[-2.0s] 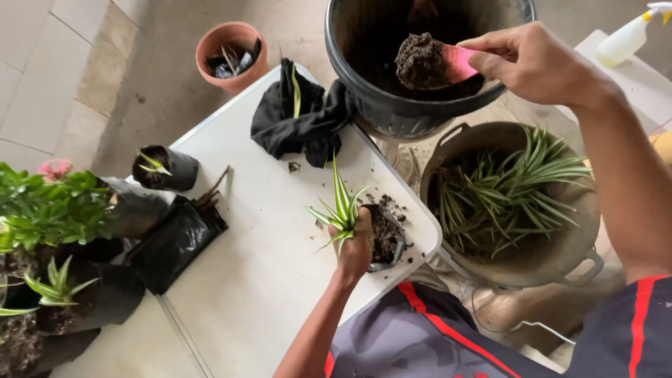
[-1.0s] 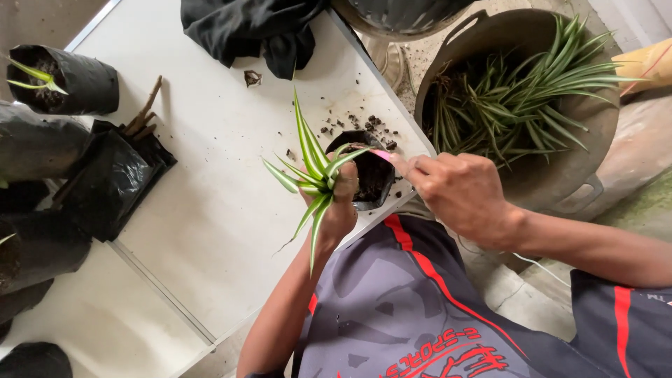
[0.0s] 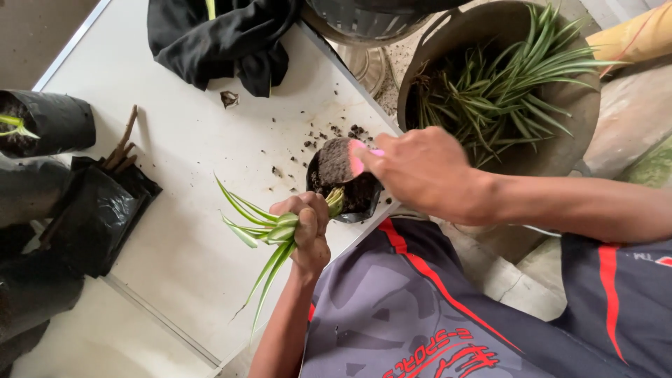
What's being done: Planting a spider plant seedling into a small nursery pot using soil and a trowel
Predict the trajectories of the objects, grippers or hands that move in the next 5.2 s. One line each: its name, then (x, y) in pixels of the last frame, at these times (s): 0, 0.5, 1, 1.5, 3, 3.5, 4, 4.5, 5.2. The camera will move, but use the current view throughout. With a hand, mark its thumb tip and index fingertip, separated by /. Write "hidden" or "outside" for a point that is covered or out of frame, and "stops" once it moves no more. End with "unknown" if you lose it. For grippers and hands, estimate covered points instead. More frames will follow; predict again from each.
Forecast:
pink hand trowel: (355, 158) (345, 163) (333, 173) (370, 168) (365, 158) (337, 174) (371, 166) (382, 173) (363, 164)
striped spider plant seedling: (281, 227) (284, 231) (286, 234) (281, 228) (297, 237) (292, 240) (286, 241) (287, 245) (290, 239)
left hand: (310, 210)/(313, 231) (314, 205)/(320, 232) (318, 207)/(322, 229) (313, 204)/(317, 228) (326, 195)/(324, 220) (329, 219)/(329, 240) (316, 224)/(319, 240) (318, 225)/(321, 240) (321, 220)/(317, 236)
right hand: (380, 158)/(369, 155) (363, 159)/(372, 166) (348, 166)/(375, 165) (390, 162)/(404, 178) (374, 158)/(399, 168) (343, 161)/(370, 160) (383, 159)/(415, 166) (401, 163)/(429, 179) (410, 177)/(373, 152)

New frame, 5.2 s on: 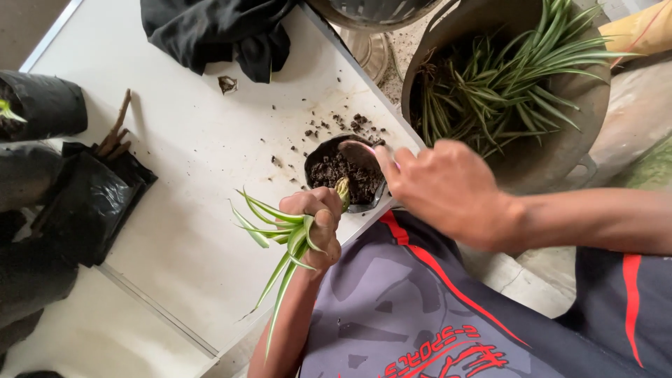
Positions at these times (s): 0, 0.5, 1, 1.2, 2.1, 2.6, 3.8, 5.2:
pink hand trowel: (369, 153) (371, 153) (334, 160) (339, 166) (392, 171) (371, 195) (394, 194) (391, 148)
striped spider plant seedling: (293, 231) (292, 240) (322, 273) (321, 267) (323, 160) (336, 134) (334, 142) (330, 150)
left hand: (326, 211)/(321, 228) (321, 226)/(318, 236) (352, 251)/(348, 262) (355, 244)/(345, 258) (359, 162)/(369, 156) (364, 149)/(359, 169) (361, 158)/(329, 186) (352, 162)/(327, 185)
right hand: (417, 168)/(379, 141) (411, 172)/(382, 149) (361, 157)/(358, 151) (352, 148)/(373, 159) (409, 166)/(417, 162) (385, 201)/(397, 189) (407, 196)/(406, 176) (403, 162)/(399, 148)

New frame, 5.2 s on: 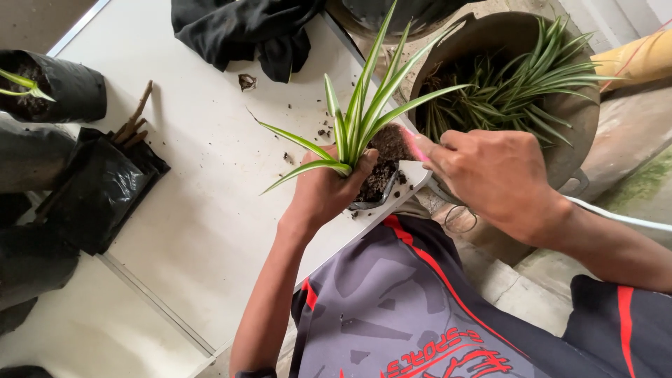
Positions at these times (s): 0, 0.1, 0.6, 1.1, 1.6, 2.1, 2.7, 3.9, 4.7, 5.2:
pink hand trowel: (407, 144) (398, 151) (401, 152) (403, 148) (421, 124) (435, 116) (408, 119) outside outside outside
striped spider plant seedling: (352, 142) (353, 142) (353, 145) (355, 146) (347, 150) (350, 163) (363, 142) (354, 165) (346, 159) (342, 161)
left hand: (372, 153)/(347, 175) (373, 153)/(347, 174) (374, 156)/(346, 178) (378, 159)/(360, 182) (379, 159)/(374, 177) (374, 173)/(378, 165) (382, 146)/(388, 155) (378, 156)/(365, 177) (372, 154)/(365, 172) (367, 159)/(359, 176)
right hand: (418, 157)/(415, 144) (415, 162)/(405, 146) (406, 162)/(410, 150) (421, 158)/(433, 150) (434, 132)/(439, 110) (444, 140)/(440, 144) (390, 150)/(408, 143) outside outside outside

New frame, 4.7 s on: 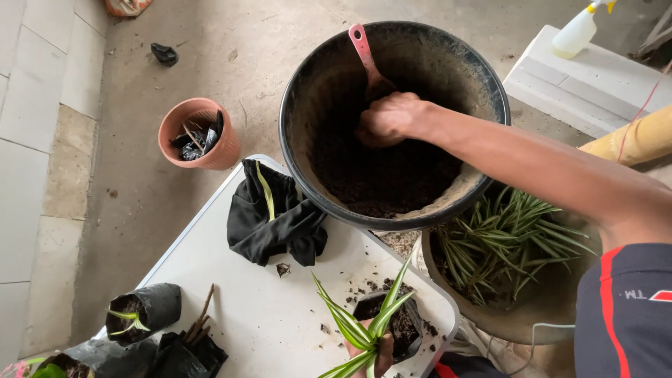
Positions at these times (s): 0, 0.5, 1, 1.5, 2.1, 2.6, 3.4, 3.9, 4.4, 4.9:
pink hand trowel: (368, 131) (381, 154) (354, 121) (361, 156) (365, 137) (388, 171) (396, 185) (408, 175) (424, 261) (438, 340)
striped spider plant seedling: (368, 338) (366, 337) (363, 338) (366, 333) (370, 327) (368, 313) (364, 329) (359, 323) (350, 320) (356, 312)
right hand: (356, 136)/(374, 134) (372, 147)/(391, 145) (369, 124)/(370, 130) (357, 153)/(361, 156) (363, 140)/(360, 144) (396, 175)/(386, 161) (402, 196)/(394, 176) (418, 182)/(408, 173) unknown

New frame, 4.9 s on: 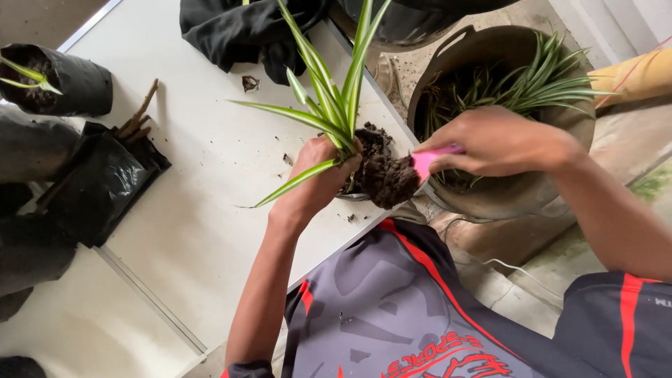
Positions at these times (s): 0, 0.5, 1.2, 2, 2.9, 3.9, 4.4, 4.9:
pink hand trowel: (418, 167) (390, 173) (395, 151) (402, 142) (397, 139) (400, 154) (392, 146) (393, 186)
right hand: (429, 167)/(421, 157) (395, 156)/(407, 167) (410, 158)/(395, 135) (416, 152)/(411, 128) (409, 149)/(421, 141) (415, 155)/(425, 151) (410, 150)/(423, 145) (406, 180)/(416, 178)

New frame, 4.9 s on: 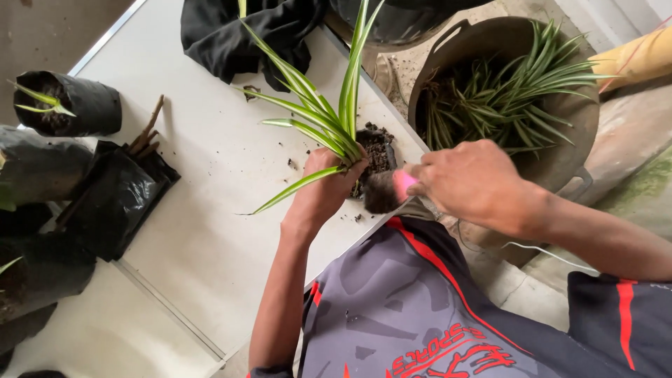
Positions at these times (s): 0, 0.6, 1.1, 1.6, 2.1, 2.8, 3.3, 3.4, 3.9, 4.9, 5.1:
pink hand trowel: (400, 185) (407, 170) (484, 47) hidden hidden hidden hidden hidden hidden hidden hidden
striped spider plant seedling: (338, 136) (335, 138) (344, 165) (353, 153) (340, 160) (301, 182) (296, 183) (296, 183) (276, 207) (209, 251) (211, 253)
small black polybag nursery pot: (372, 164) (372, 164) (372, 164) (375, 158) (382, 157) (353, 185) (349, 188) (348, 189) (336, 190) (281, 234) (281, 234)
left hand: (362, 165)/(366, 157) (365, 164)/(367, 155) (364, 181)/(365, 161) (375, 154)/(381, 149) (365, 154)/(372, 149) (337, 176)/(345, 184) (335, 176)/(345, 182) (334, 177)/(344, 183) (324, 185)/(331, 183) (254, 226)/(256, 210) (254, 227)/(259, 211)
right hand: (413, 178)/(422, 175) (426, 163)/(431, 155) (506, 58)/(511, 17) unknown

